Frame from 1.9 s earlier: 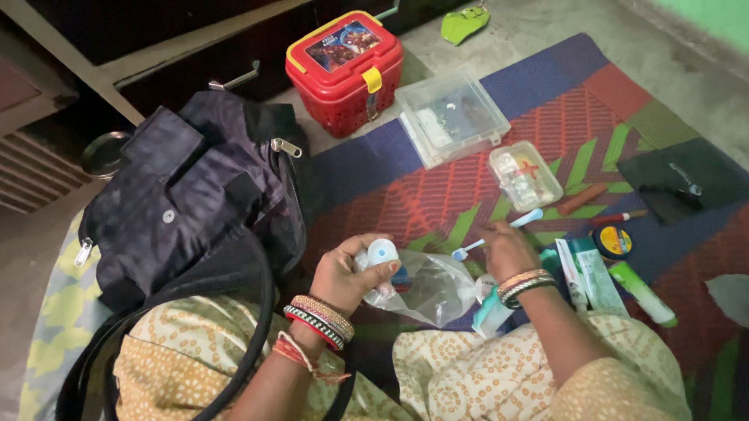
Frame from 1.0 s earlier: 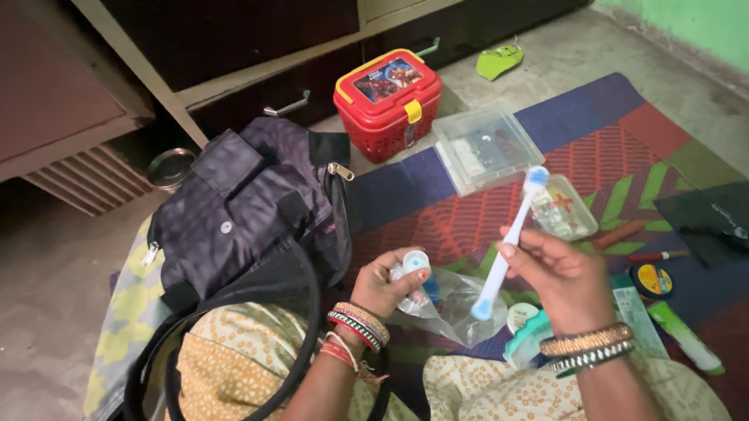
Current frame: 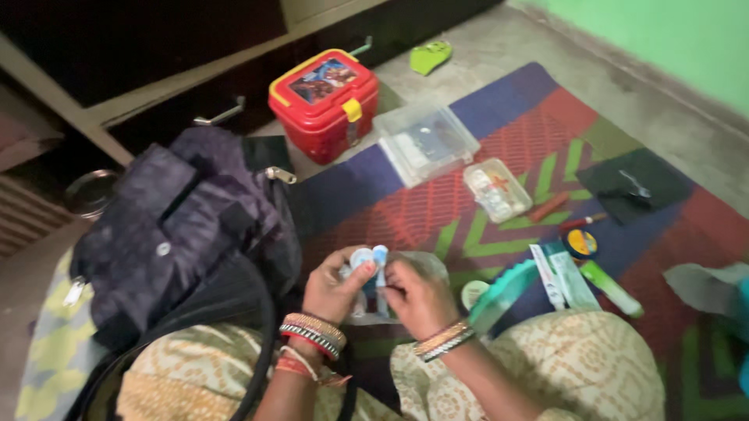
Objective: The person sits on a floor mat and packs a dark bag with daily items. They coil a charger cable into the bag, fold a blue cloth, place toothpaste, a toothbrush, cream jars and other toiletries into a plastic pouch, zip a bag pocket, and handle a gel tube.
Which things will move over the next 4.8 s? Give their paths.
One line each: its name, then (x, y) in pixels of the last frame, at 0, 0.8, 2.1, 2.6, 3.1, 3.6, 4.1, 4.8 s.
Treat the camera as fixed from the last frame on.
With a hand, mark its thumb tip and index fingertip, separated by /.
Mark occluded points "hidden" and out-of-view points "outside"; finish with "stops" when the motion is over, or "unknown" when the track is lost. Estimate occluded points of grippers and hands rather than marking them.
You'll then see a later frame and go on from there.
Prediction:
clear plastic pouch: (404, 281) (395, 287) (399, 291) (412, 310) (403, 292) (394, 291) (395, 293) (398, 299)
white and blue toothbrush: (380, 278) (371, 267) stops
Himalaya neem face wash tube: (572, 278) hidden (525, 198) (413, 276) (430, 221) (439, 191) (470, 181) (471, 203)
right hand: (384, 288)/(389, 277) (532, 242)/(536, 235) (576, 203)/(591, 193) (479, 246)/(473, 245) (487, 246)/(472, 235) (468, 256)/(443, 235) (471, 255)/(466, 217) (441, 259)/(448, 232)

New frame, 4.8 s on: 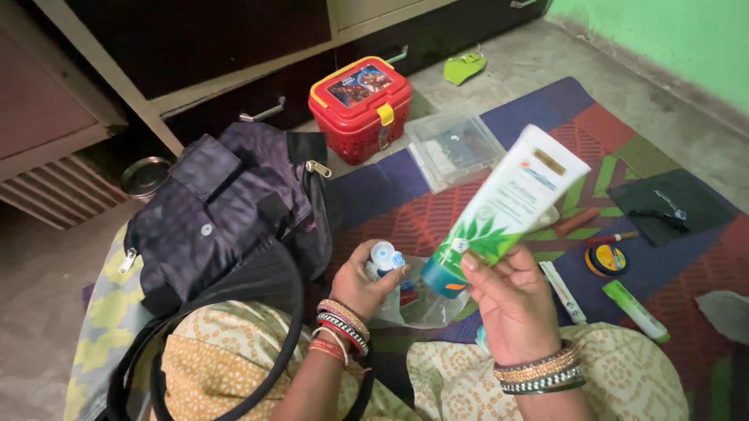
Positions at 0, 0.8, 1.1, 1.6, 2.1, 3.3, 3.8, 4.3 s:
clear plastic pouch: (421, 299) (396, 306) (409, 307) (396, 303) (405, 305) (415, 276) (414, 278) (412, 282)
Himalaya neem face wash tube: (506, 210) (447, 238) (445, 242) (419, 281) (415, 292) (421, 282) (421, 286) (418, 290)
teal and white comb: (530, 295) (530, 295) (530, 295) (530, 295) (530, 295) (498, 319) (544, 218) (466, 219)
right hand: (472, 263)/(480, 237) (449, 291)/(451, 264) (440, 269)/(448, 260) (415, 290)/(422, 268) (426, 299)/(428, 284) (505, 281)/(514, 276) (559, 217)/(630, 182) (487, 224)/(489, 209)

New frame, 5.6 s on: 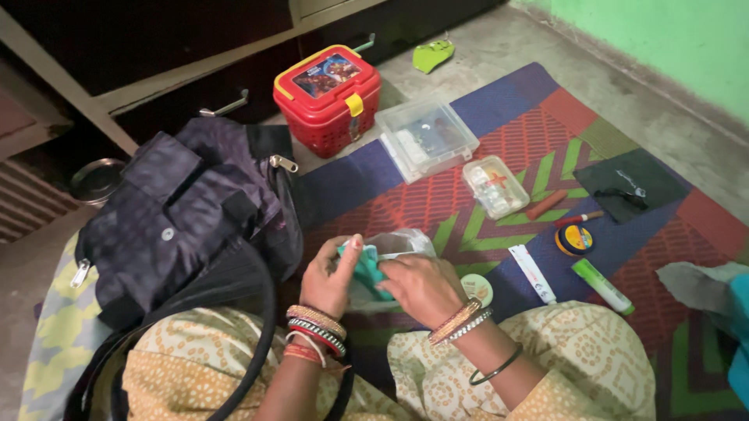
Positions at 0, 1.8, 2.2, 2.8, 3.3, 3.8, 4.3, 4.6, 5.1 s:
clear plastic pouch: (396, 255) hidden (371, 263) (359, 271) (378, 272) (380, 273) (390, 260) (384, 267) (378, 276)
white and blue toothbrush: hidden hidden hidden hidden (362, 251) (368, 250) (374, 247) (387, 244) (376, 252)
Himalaya neem face wash tube: hidden hidden (372, 250) (377, 262) (389, 270) (397, 260) (405, 248) (411, 241) (398, 264)
teal and white comb: (367, 269) hidden (361, 265) (351, 271) (364, 270) (360, 272) (355, 266) (358, 261) (363, 261)
amber bottle with gold cap: hidden outside outside outside (573, 213) (441, 234) (389, 287) (380, 294) (356, 290)
right hand: (382, 283)/(385, 272) outside outside outside (602, 201)/(616, 167) (455, 246)/(449, 202) (388, 309)/(383, 266) (385, 312)/(389, 272) (423, 246)/(418, 238)

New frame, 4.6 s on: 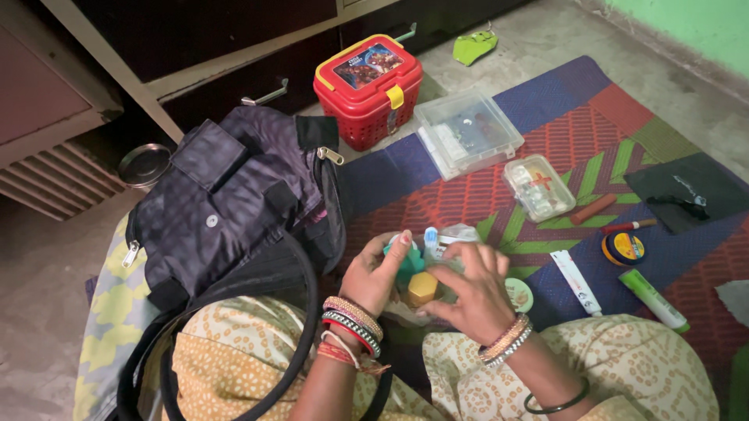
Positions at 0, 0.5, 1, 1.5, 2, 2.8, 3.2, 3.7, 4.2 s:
clear plastic pouch: (431, 267) (427, 275) (442, 270) (439, 264) (437, 261) (455, 334) (495, 401) stops
white and blue toothbrush: (431, 242) (420, 250) (435, 243) (437, 232) (431, 226) (461, 330) hidden hidden hidden
blue toothpaste tube with white cap: hidden hidden (419, 231) (419, 224) (415, 221) (448, 308) (502, 395) stops
Himalaya neem face wash tube: (456, 241) (442, 263) (459, 251) (464, 263) (455, 255) hidden hidden hidden hidden
teal and white comb: (406, 258) (413, 259) (418, 241) (420, 243) (428, 260) (454, 360) (473, 419) stops
amber bottle with gold cap: (419, 292) (398, 287) (435, 275) (431, 280) (430, 283) hidden hidden hidden hidden
white gel tube: (576, 282) (576, 282) (576, 282) (554, 262) (533, 234) (532, 188) (570, 206) (643, 277) (628, 292)
left hand: (406, 237)/(405, 242) (396, 236)/(398, 229) (391, 251)/(383, 229) (392, 256)/(386, 228) (407, 268)/(409, 258) (470, 371)/(449, 362) (498, 408)/(481, 360) (485, 297)/(493, 291) (463, 281)/(477, 277)
right hand: (423, 310)/(430, 271) (471, 248)/(467, 239) (466, 252)/(466, 235) (556, 271)/(557, 260) (531, 244)/(542, 227) (546, 190)/(542, 170) (587, 215)/(583, 188) (651, 277)/(639, 234) (683, 311)/(679, 243)

